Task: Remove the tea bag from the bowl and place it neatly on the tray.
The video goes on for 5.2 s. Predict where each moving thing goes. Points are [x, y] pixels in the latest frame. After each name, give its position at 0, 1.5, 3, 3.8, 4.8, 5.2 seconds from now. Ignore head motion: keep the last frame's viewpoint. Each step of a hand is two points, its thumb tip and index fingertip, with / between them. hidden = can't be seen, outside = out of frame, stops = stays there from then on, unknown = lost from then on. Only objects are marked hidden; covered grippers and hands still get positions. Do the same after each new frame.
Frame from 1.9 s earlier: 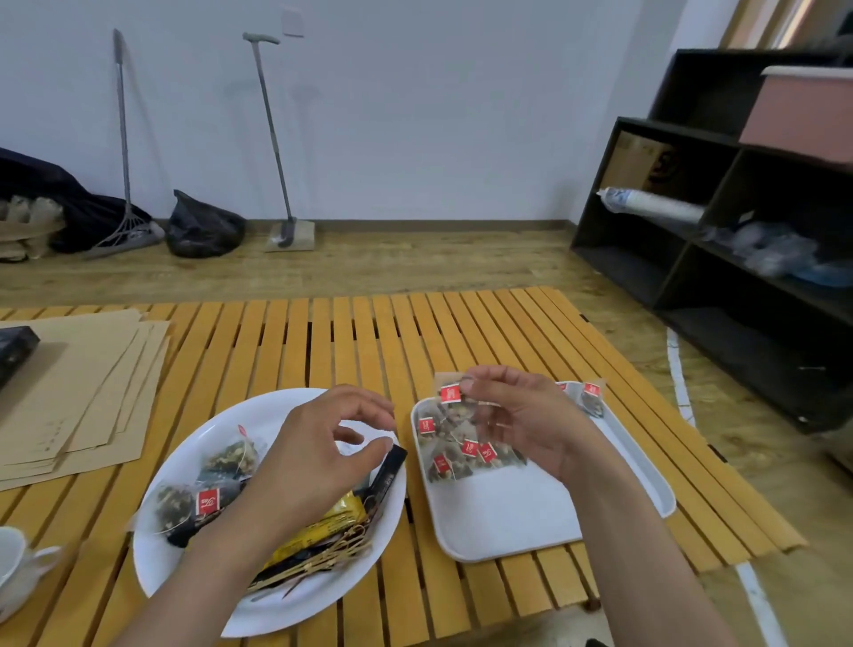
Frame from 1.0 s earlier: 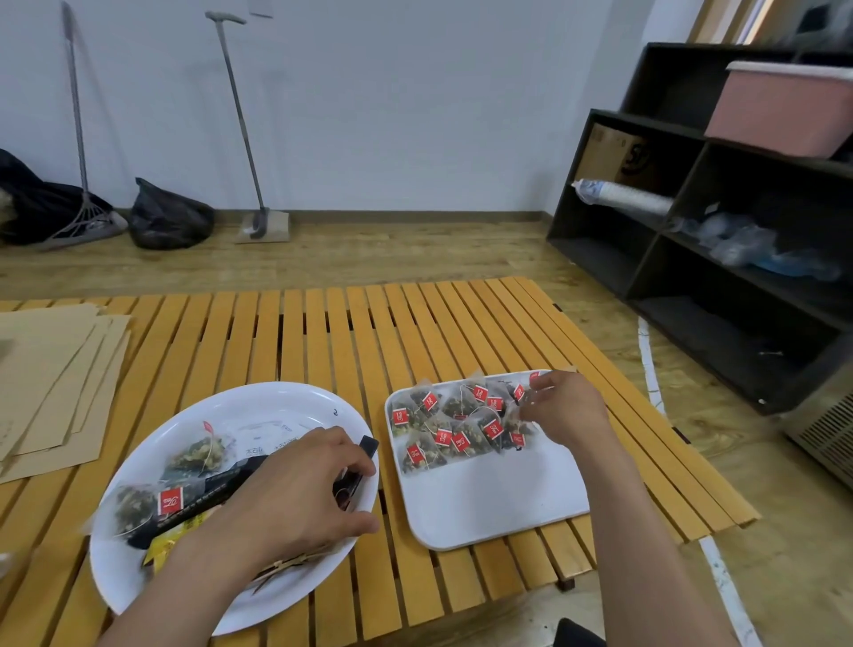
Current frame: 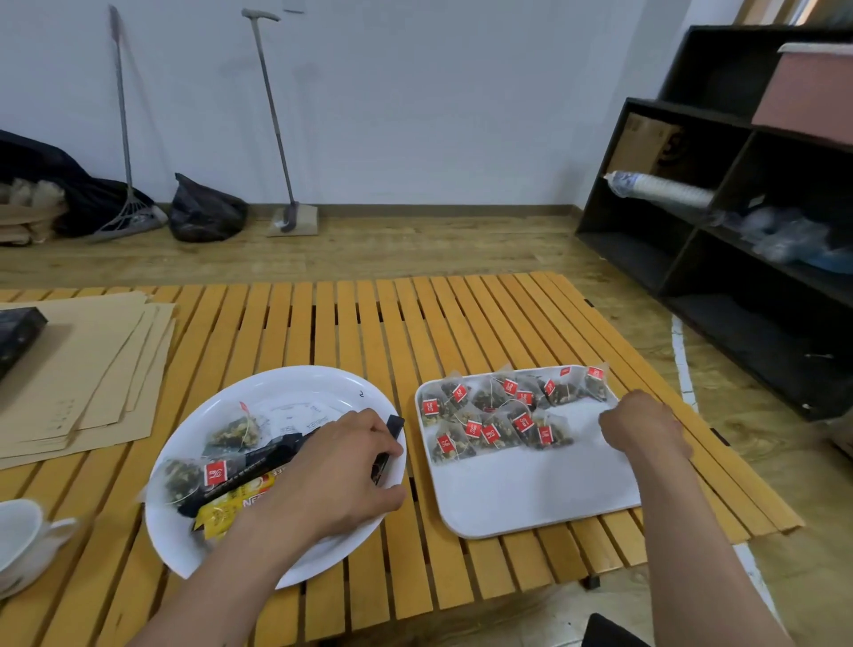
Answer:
white rectangular tray: [536, 456] [482, 452] stops
round white bowl: [276, 475] [237, 451] stops
pyramid tea bag with red tag: [220, 471] [220, 471] [394, 405] [440, 390] [514, 403] [516, 424]
black coffee stick: hidden [325, 403] hidden [292, 449] stops
left hand: [413, 483]/[410, 440] [329, 388]/[326, 383] [378, 404]/[377, 382] [411, 396]/[407, 391] [386, 440]/[386, 427] [386, 440]/[383, 426]
right hand: [615, 424]/[622, 419] [452, 383]/[450, 374] [409, 402]/[404, 392] [461, 387]/[466, 382] [517, 409]/[526, 398] [544, 414]/[536, 409]

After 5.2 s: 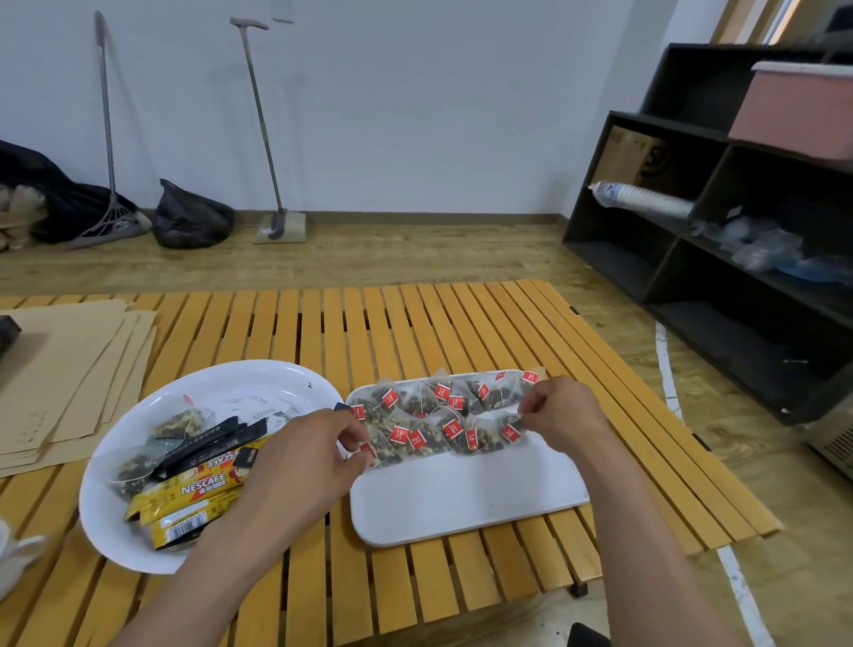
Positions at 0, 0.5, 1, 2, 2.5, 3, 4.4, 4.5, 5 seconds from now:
pyramid tea bag with red tag: [179, 423] [179, 423] [179, 423] [173, 412] [372, 405] [551, 409] hidden hidden hidden
pyramid tea bag with red tag: [133, 472] [133, 472] [133, 472] [133, 472] [133, 472] [133, 472] hidden hidden [294, 396]
left hand: [370, 449]/[367, 436] [393, 465]/[396, 460] [397, 479]/[403, 445] [163, 410]/[163, 390] [366, 413]/[354, 365] [368, 440]/[368, 411] [149, 472]/[153, 422] [126, 472]/[143, 436] [290, 394]/[307, 383]
right hand: [529, 422]/[520, 417] [491, 440]/[506, 435] [468, 467]/[481, 465] [438, 421]/[449, 424] [392, 390]/[393, 382] [558, 395]/[556, 398] [423, 404]/[431, 389] [426, 404]/[431, 390] [380, 419]/[386, 369]

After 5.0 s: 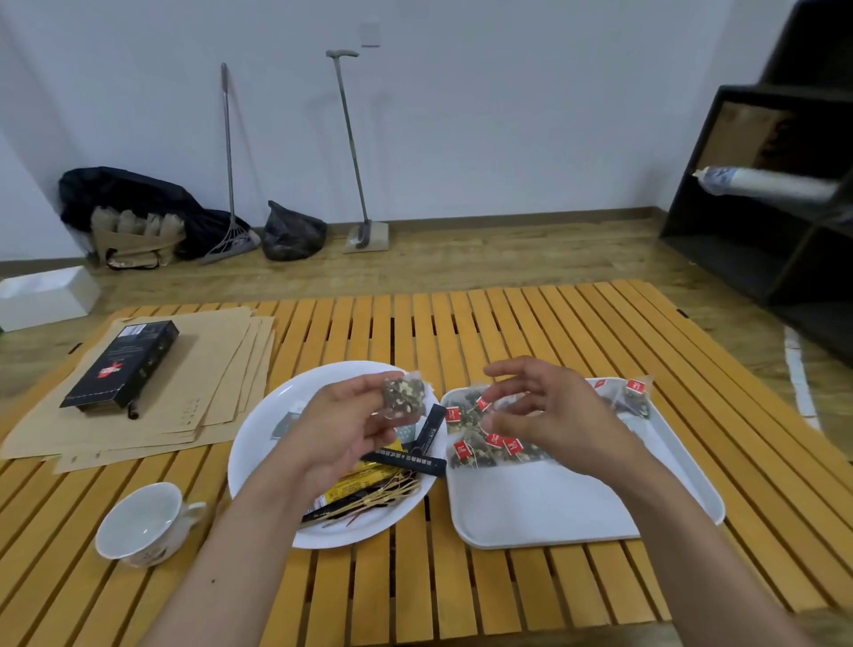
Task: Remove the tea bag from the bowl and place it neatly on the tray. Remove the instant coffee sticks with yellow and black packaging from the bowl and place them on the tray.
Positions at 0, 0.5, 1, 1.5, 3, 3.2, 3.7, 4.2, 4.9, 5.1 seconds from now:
pyramid tea bag with red tag: [404, 396] [467, 422] [500, 448] [701, 421] [652, 433] [650, 427] [644, 424] stops
black coffee stick: [400, 460] [400, 460] [400, 460] [400, 460] [400, 460] [400, 460] [400, 460] [400, 460] [379, 424] [388, 449]
left hand: [397, 394]/[411, 384] [444, 395]/[464, 426] [484, 434]/[491, 447] [479, 450]/[481, 443] [495, 473]/[501, 464] [510, 477]/[518, 455] [502, 484]/[514, 453] [368, 464]/[366, 432] [324, 464]/[336, 425] [322, 492]/[336, 434]
right hand: [483, 422]/[486, 374] [485, 415]/[484, 412] [499, 438]/[497, 420] [711, 412]/[713, 413] [624, 442]/[666, 428] [629, 441]/[676, 430] [574, 486]/[564, 463] [477, 440]/[479, 448] [410, 421]/[402, 401] [420, 438]/[407, 421]

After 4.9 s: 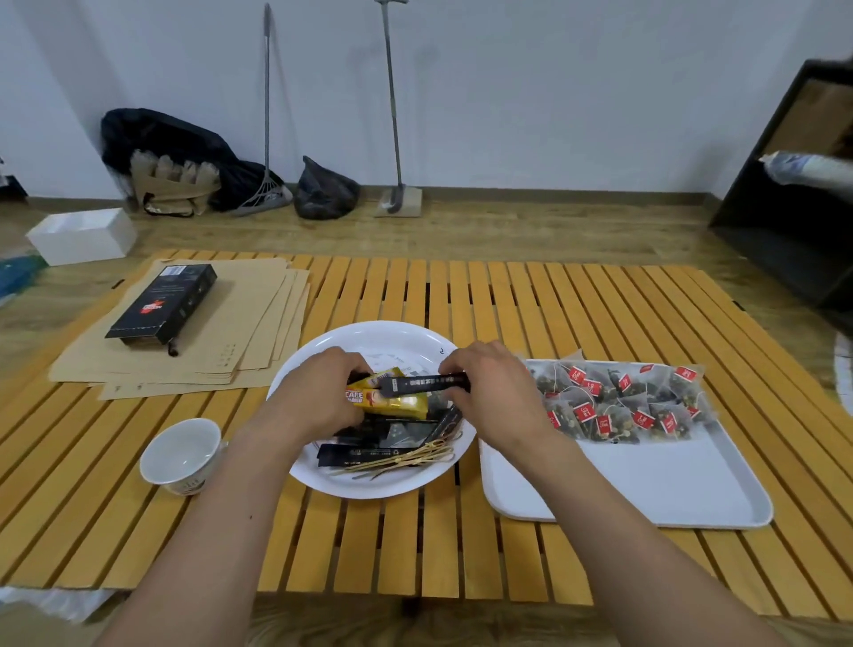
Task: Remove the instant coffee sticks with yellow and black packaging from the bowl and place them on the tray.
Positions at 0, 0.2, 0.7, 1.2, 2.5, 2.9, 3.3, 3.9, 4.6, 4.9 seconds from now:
yellow Nescafe coffee stick: hidden hidden hidden hidden [556, 399] [565, 407] [570, 446] [544, 447] [563, 450] [563, 450]
yellow Nescafe coffee stick: hidden hidden hidden hidden hidden hidden hidden hidden [536, 416] [562, 402]
yellow Nescafe coffee stick: hidden hidden hidden hidden [427, 409] [433, 395] [426, 393] [441, 393] [461, 419] [438, 418]
black coffee stick: [424, 383] [432, 409] [447, 380] [469, 361] hidden hidden hidden hidden hidden hidden
bunch of black coffee sticks: [358, 392] [359, 392] [370, 388] [348, 359] [441, 434] [452, 416] [447, 415] [465, 418] [480, 441] [453, 432]
left hand: [359, 418]/[373, 382] [355, 445]/[372, 390] [367, 429]/[377, 395] [370, 367]/[365, 356] [478, 442]/[484, 434] [504, 421]/[478, 418] [489, 406]/[468, 405] [505, 408]/[496, 418] [527, 470]/[514, 453] [514, 446]/[497, 444]
right hand: [448, 386]/[442, 364] [457, 403]/[444, 385] [467, 374]/[460, 366] [486, 377]/[487, 358] [625, 387]/[617, 390] [631, 398]/[620, 399] [630, 450]/[631, 437] [591, 439]/[621, 450] [573, 393]/[564, 391] [619, 401]/[614, 372]

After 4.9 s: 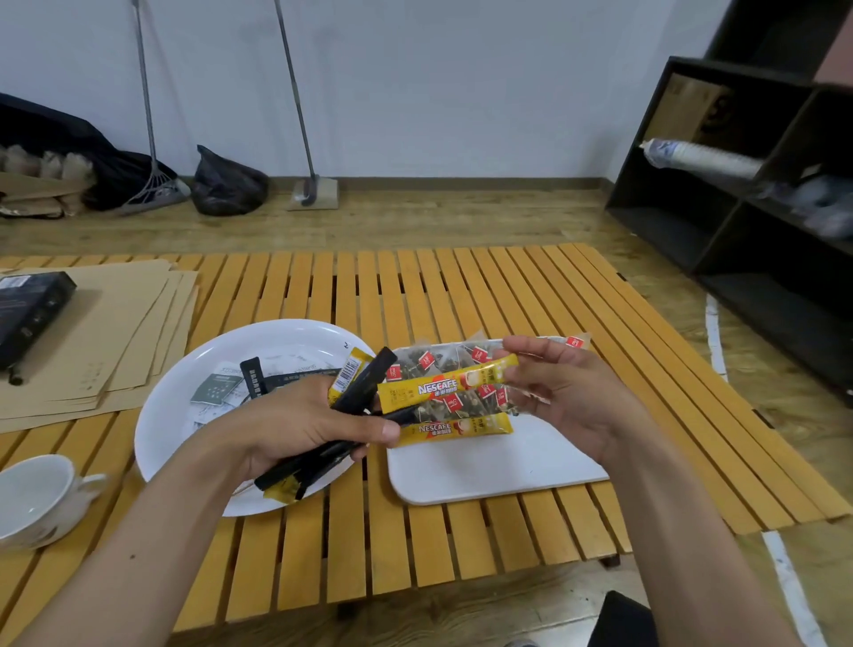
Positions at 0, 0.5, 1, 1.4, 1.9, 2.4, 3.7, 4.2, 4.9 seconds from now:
yellow Nescafe coffee stick: [448, 383] [463, 419] [460, 467] stops
yellow Nescafe coffee stick: [324, 416] [314, 407] [336, 406] [340, 403] [348, 384] [396, 409] [459, 432] [452, 443] [452, 444]
bunch of black coffee sticks: [333, 430] [323, 414] [353, 406] [360, 403] [367, 378] [297, 347] [335, 413] [346, 419] [360, 391]
left hand: [402, 434]/[390, 434] [389, 393]/[377, 407] [384, 371]/[391, 381] [386, 368]/[395, 374] [377, 342]/[388, 350] [293, 315]/[296, 311] [391, 377]/[379, 380] [403, 387]/[390, 389] [381, 353]/[389, 349]
right hand: [506, 376]/[501, 348] [524, 413]/[519, 400] [495, 464]/[525, 451] [476, 469]/[486, 449] [407, 455]/[424, 447] [446, 426]/[443, 415] [514, 425]/[519, 404] [487, 436]/[516, 420] [404, 437]/[423, 432]

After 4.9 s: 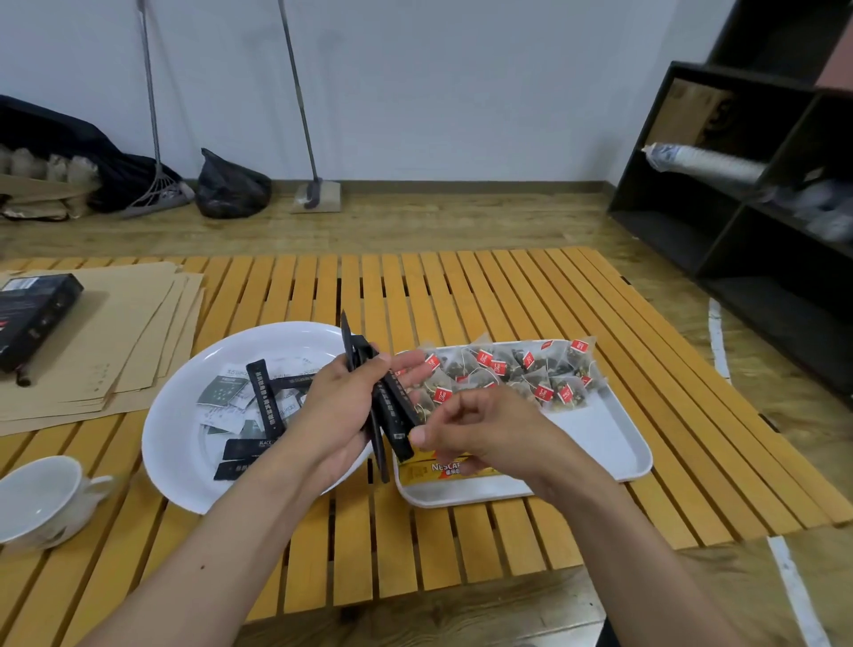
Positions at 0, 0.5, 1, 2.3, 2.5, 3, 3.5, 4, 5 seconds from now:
black coffee stick: [395, 416] [425, 386] [455, 407] [449, 435] stops
black coffee stick: hidden hidden hidden [440, 403] [441, 398] [451, 449] [454, 430] stops
bunch of black coffee sticks: [367, 394] [344, 404] [347, 412] [346, 422] [343, 410] [364, 410] [359, 429] [356, 423] [346, 430]
left hand: [388, 355]/[395, 352] [388, 360]/[384, 376] [402, 385]/[388, 405] [418, 431]/[399, 403] [405, 402]/[381, 379] [434, 405]/[403, 387] [420, 443]/[411, 422] [404, 421]/[388, 399] [419, 416]/[407, 416]
right hand: [411, 440]/[430, 434] [459, 440]/[464, 410] [510, 407]/[506, 401] [477, 398]/[471, 402] [478, 408]/[475, 413] [454, 436]/[444, 421] [485, 410]/[480, 399] [499, 432]/[505, 420] [479, 377]/[476, 375]

